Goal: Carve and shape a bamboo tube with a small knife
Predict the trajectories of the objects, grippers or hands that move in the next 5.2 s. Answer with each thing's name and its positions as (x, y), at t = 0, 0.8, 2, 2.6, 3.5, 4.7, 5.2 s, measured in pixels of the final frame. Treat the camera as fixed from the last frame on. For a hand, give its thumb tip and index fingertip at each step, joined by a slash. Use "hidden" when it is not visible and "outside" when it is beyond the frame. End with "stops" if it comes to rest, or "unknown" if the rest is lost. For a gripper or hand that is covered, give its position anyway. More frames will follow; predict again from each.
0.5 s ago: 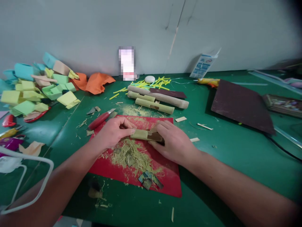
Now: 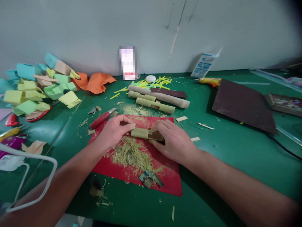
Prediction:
small folded sandpaper scrap: (125, 124) (123, 121) (128, 129) (133, 134) (139, 134) (135, 133) (132, 134)
left hand: (136, 124)/(132, 126) (133, 123)/(131, 120) (135, 130)/(137, 128) (139, 135)/(143, 133) (144, 135)/(147, 135) (144, 135)/(147, 136) (145, 137)/(147, 138)

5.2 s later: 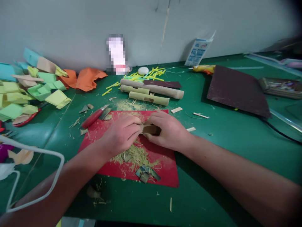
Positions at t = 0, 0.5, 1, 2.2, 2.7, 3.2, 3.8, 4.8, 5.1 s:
small folded sandpaper scrap: (123, 130) (120, 131) (118, 130) (121, 131) (117, 131) (119, 132) (120, 134) hidden hidden
left hand: (137, 132)/(140, 133) (129, 129)/(132, 131) (126, 129)/(128, 131) (128, 130)/(129, 133) (124, 131)/(126, 132) (125, 133)/(128, 132) (126, 135)/(130, 133) (138, 137)/(142, 138) (135, 135)/(138, 136)

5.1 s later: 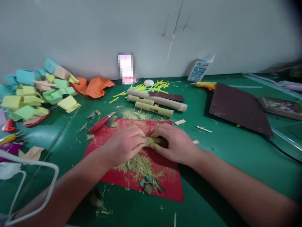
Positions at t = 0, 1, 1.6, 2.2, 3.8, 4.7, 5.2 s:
notched green bamboo tube: (151, 142) (150, 142) (153, 142) (153, 130) stops
red utility knife: (101, 123) (101, 123) (101, 123) (101, 122) (106, 115) (99, 109) (98, 110)
dark maroon sandpaper strip: (167, 96) (167, 96) (167, 96) (167, 96) (168, 96) (126, 161) (129, 142)
left hand: (142, 144)/(145, 145) (140, 144)/(142, 146) (126, 128)/(128, 127) (102, 125)/(99, 123) (110, 119)/(108, 115) (105, 112)/(105, 110) (105, 112)/(106, 109)
right hand: (152, 145)/(155, 141) (151, 146)/(155, 141) (151, 143)/(154, 135) (165, 98)/(170, 92) (174, 101)/(174, 91) (139, 157)/(132, 154) (143, 140)/(135, 134)

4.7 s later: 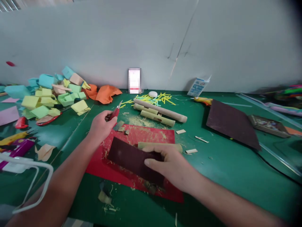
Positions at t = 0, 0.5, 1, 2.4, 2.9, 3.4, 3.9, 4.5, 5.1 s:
red utility knife: (114, 114) (113, 115) (126, 121) hidden hidden (191, 168) (192, 173) (188, 173) (184, 172)
dark maroon sandpaper strip: (137, 161) (136, 145) (141, 149) (178, 164) stops
left hand: (116, 117)/(115, 115) (117, 117)/(116, 114) (123, 118)/(127, 114) (160, 155)/(155, 155) (160, 156)/(158, 157) (167, 155)/(168, 156) (172, 163)/(172, 164) (170, 161)/(172, 162) (166, 158)/(170, 159)
right hand: (147, 159)/(141, 156) (149, 145)/(142, 139) (163, 158)/(155, 148) (167, 170)/(158, 157) (166, 167)/(158, 157) stops

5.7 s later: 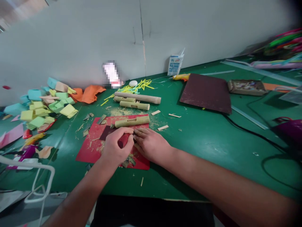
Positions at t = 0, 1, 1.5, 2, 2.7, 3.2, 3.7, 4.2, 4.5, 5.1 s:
red utility knife: (123, 141) (118, 159) (114, 159) (112, 130) (120, 121) (125, 119) (123, 121) (124, 122) (120, 124) (118, 126)
left hand: (132, 136)/(135, 133) (127, 153)/(130, 152) (124, 153)/(127, 152) (122, 125)/(124, 129) (128, 116)/(129, 122) (133, 117)/(134, 124) (131, 120)/(133, 126) (131, 121)/(133, 128) (131, 123)/(131, 126) (131, 125)/(127, 128)

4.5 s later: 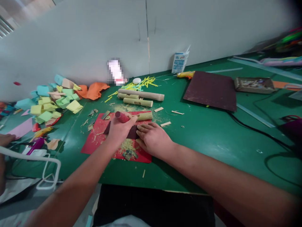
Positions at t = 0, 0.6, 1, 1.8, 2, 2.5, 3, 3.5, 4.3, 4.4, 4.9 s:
red utility knife: (124, 119) (122, 121) (121, 125) (124, 127) (123, 126) (122, 127) (121, 128) (122, 128) (123, 128) (123, 129) (122, 132)
left hand: (134, 118)/(134, 121) (134, 120)/(130, 123) (133, 122)/(131, 121) (134, 123)/(134, 124) (133, 122)/(134, 124) (133, 122)/(133, 124) (132, 123)/(133, 123) (134, 124)/(132, 124) (133, 124)/(135, 126) (133, 125)/(135, 125) (134, 127)/(135, 126)
right hand: (137, 139)/(137, 134) (137, 140)/(137, 134) (138, 140)/(137, 134) (138, 141)/(137, 135) (138, 141)/(137, 135) (138, 141)/(137, 134) (138, 140)/(137, 135) (139, 139)/(137, 134) (138, 140)/(135, 130) (138, 141)/(134, 129) (139, 138)/(134, 125)

